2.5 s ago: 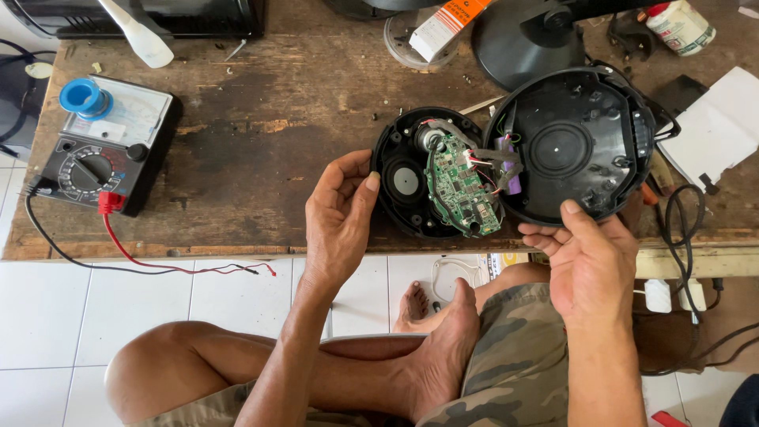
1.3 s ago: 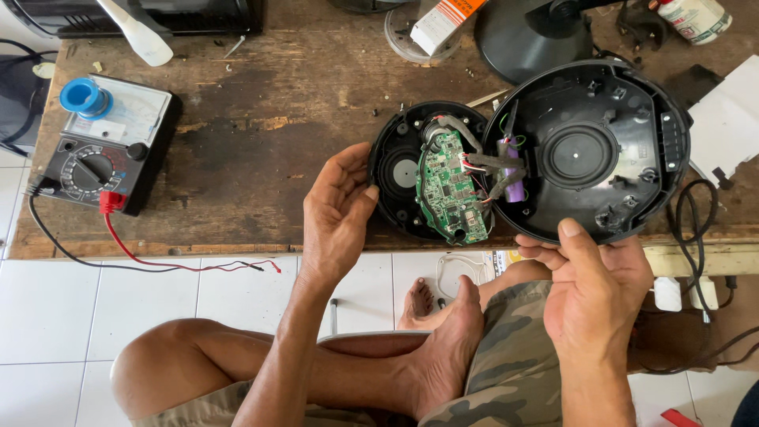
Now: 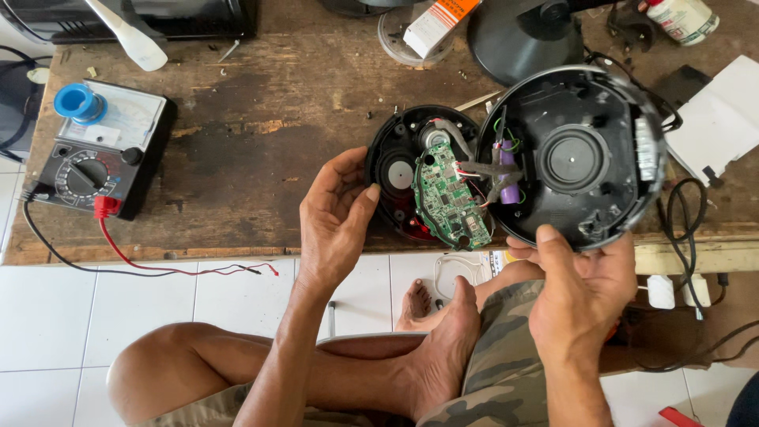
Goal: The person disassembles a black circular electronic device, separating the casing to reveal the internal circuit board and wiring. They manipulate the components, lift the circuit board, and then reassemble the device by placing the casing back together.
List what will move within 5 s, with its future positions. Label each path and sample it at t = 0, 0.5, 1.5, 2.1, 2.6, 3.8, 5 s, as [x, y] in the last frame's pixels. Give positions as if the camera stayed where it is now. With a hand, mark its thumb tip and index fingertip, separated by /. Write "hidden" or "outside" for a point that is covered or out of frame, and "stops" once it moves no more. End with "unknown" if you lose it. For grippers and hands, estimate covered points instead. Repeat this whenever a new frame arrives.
black casing half with three round speaker rings: [425, 173] [410, 117] [410, 117] [410, 117] [410, 117] [412, 161] [395, 172]
black casing half with silver disc: [572, 158] [514, 153] [470, 164] [463, 171] [501, 166] [540, 145] [544, 148]
green circuit board: [449, 195] [455, 195] [455, 195] [455, 195] [455, 195] [433, 192] [444, 194]
left hand: [373, 189]/[365, 154] [497, 219]/[460, 143] [410, 197]/[415, 132] [396, 221]/[403, 148] [445, 195]/[455, 179] [383, 189]/[379, 151] [403, 226]/[415, 155]
right hand: [547, 232]/[574, 209] [494, 232]/[550, 194] [437, 259]/[453, 224] [424, 274]/[438, 242] [462, 265]/[509, 231] [555, 216]/[567, 181] [556, 221]/[563, 186]

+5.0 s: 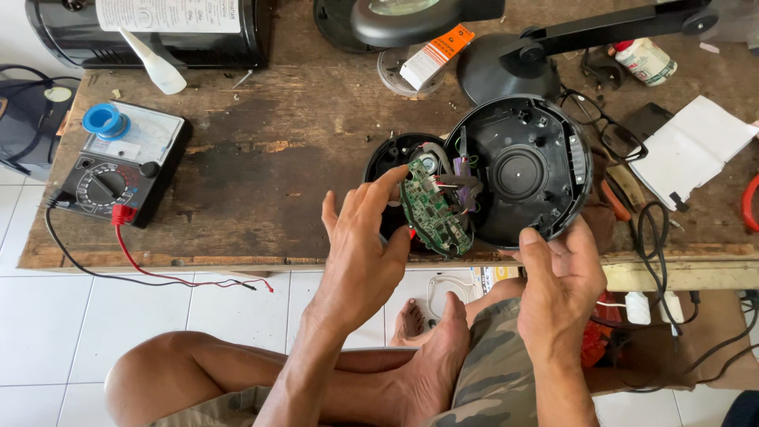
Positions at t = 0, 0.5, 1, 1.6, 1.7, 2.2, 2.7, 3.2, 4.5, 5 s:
black casing half with silver disc: [519, 171] [521, 170] [516, 173] [511, 176] [510, 177] [501, 180] [496, 181] [487, 180] [456, 186] [465, 182]
green circuit board: [433, 209] [481, 209] [498, 193] [499, 188] [499, 189] [494, 189] [484, 187] [465, 187] [435, 191] [452, 188]
left hand: [396, 238]/[408, 174] [470, 204]/[481, 171] [491, 186]/[516, 157] [501, 176]/[492, 127] [504, 173]/[487, 132] [501, 190]/[463, 146] [487, 176]/[458, 149] [461, 171]/[444, 147] [421, 175]/[434, 151] [441, 187]/[448, 158]
right hand: [531, 235]/[537, 205] [533, 234]/[545, 197] [526, 237]/[552, 195] [514, 241]/[542, 194] [513, 242]/[542, 195] [502, 251]/[539, 201] [495, 257]/[536, 204] [486, 259]/[524, 202] [449, 265]/[486, 186] [458, 267]/[497, 189]

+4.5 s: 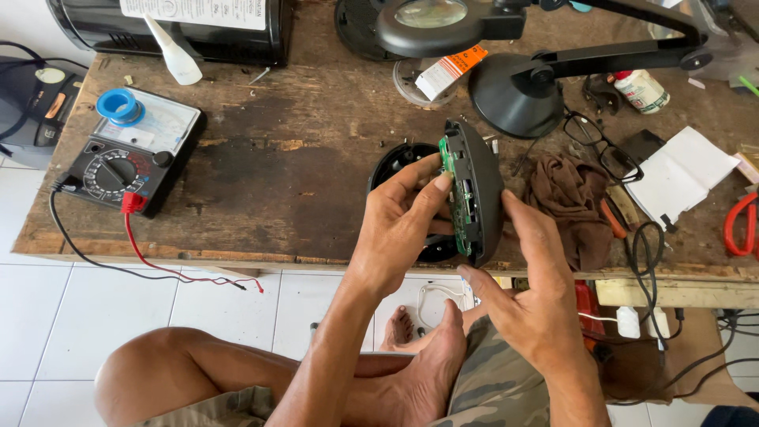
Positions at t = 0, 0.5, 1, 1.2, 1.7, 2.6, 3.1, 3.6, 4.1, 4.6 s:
black casing half with three round speaker rings: [406, 184] [406, 184] [406, 184] [406, 184] [423, 194] [491, 168] [455, 208] [458, 215] [459, 207] [459, 203]
black casing half with silver disc: [478, 192] [486, 189] [503, 191] [513, 188] [529, 192] [488, 229] [467, 273] [462, 283] [460, 277] [444, 272]
green circuit board: [455, 196] [472, 194] [501, 197] [500, 200] [503, 203] [475, 241] [454, 275] [453, 285] [436, 273] [439, 263]
left hand: [445, 180]/[455, 158] [465, 192]/[468, 166] [501, 192]/[495, 183] [470, 205]/[469, 169] [414, 234]/[379, 194] [428, 184]/[459, 161] [391, 242]/[391, 180] [408, 239]/[421, 223] [407, 223]/[421, 191] [408, 215]/[419, 209]
right hand: [466, 269]/[508, 194] [474, 271]/[517, 198] [482, 244]/[534, 185] [508, 233]/[553, 187] [508, 236]/[565, 193] [445, 256]/[447, 229] [428, 301]/[407, 289] [463, 304]/[466, 317] [467, 274]/[477, 281] [434, 275]/[461, 246]

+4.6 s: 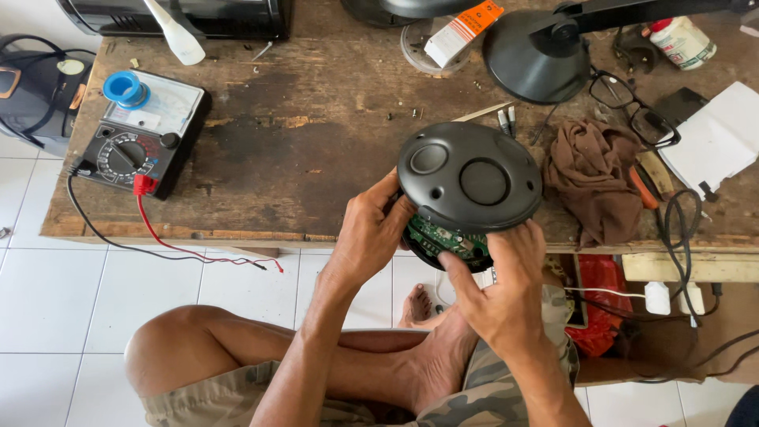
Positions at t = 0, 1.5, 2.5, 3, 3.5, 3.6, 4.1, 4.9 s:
black casing half with three round speaker rings: [470, 176] [466, 178] [464, 180] [461, 182] [456, 184] stops
black casing half with silver disc: [454, 249] [452, 252] [454, 253] [463, 254] [463, 255] [464, 255] [468, 257] [488, 256]
green circuit board: [448, 240] [447, 245] [446, 247] [444, 251] [444, 257] [445, 256] [453, 258] [467, 260]
left hand: [416, 190]/[427, 184] [405, 181]/[411, 205] [418, 266]/[418, 242] [419, 259]/[421, 245] [419, 260]/[421, 246] [418, 261]/[421, 249] [430, 246]/[419, 245] [429, 247]/[417, 244]
right hand: [443, 252]/[472, 222] [468, 267]/[460, 238] [468, 269]/[459, 243] [463, 268]/[454, 243] [469, 271]/[457, 248] [469, 271]/[461, 256] [468, 277]/[461, 249] [484, 279]/[500, 226]

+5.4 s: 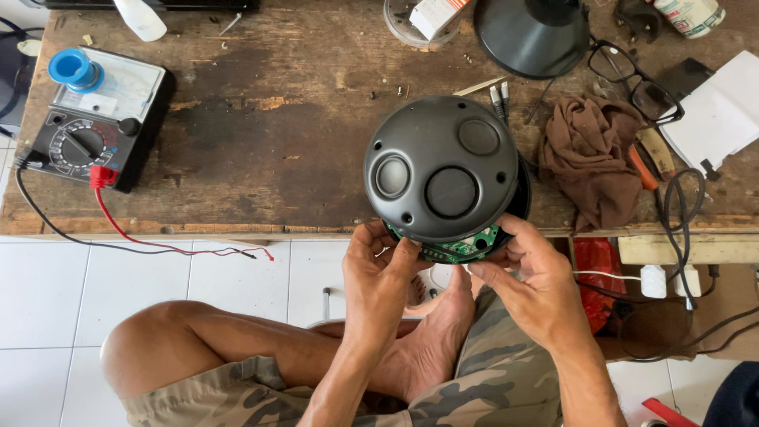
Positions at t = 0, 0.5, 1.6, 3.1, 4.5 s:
black casing half with silver disc: [477, 242] [479, 240] [477, 244] [462, 252] [468, 249]
right hand: [473, 266]/[483, 216] [446, 254]/[462, 207] [503, 243]/[539, 191] [465, 200]/[440, 102] [468, 184]/[445, 74]

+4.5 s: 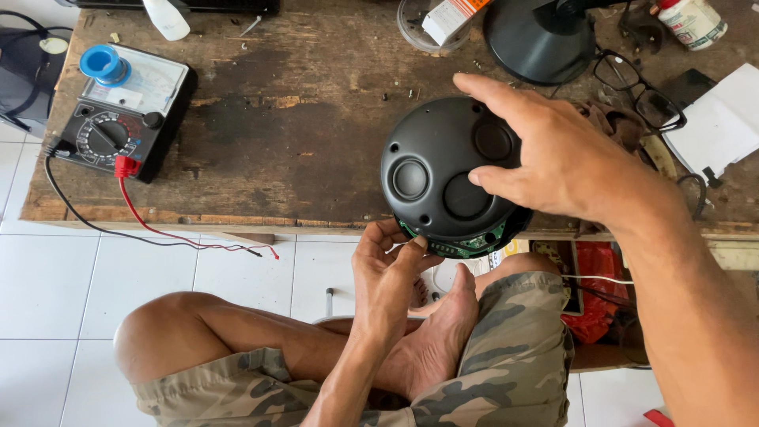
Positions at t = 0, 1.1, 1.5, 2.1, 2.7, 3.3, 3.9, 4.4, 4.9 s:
black casing half with three round speaker rings: [453, 167] [468, 138] [465, 123] [468, 87] [474, 77] [467, 89] [468, 87] [461, 85] [458, 92]
black casing half with silver disc: [474, 246] [469, 209] [464, 182] [470, 134] [476, 125] [465, 137] [465, 135] [461, 135] [455, 140]
green circuit board: [463, 242] [467, 204] [462, 176] [473, 114] [480, 99] [467, 117] [462, 111] [457, 113] [453, 123]
left hand: [420, 237]/[414, 228] [429, 202]/[426, 204] [431, 204]/[428, 186] [416, 208]/[410, 185] [413, 210]/[409, 189] stops
right hand: [477, 181]/[457, 76] [494, 224]/[499, 204] [497, 199]/[503, 175] [521, 144]/[519, 113] [528, 131]/[526, 103] [508, 133]/[500, 110] [509, 124]/[489, 111] [514, 126]/[479, 112] [506, 139]/[482, 115]

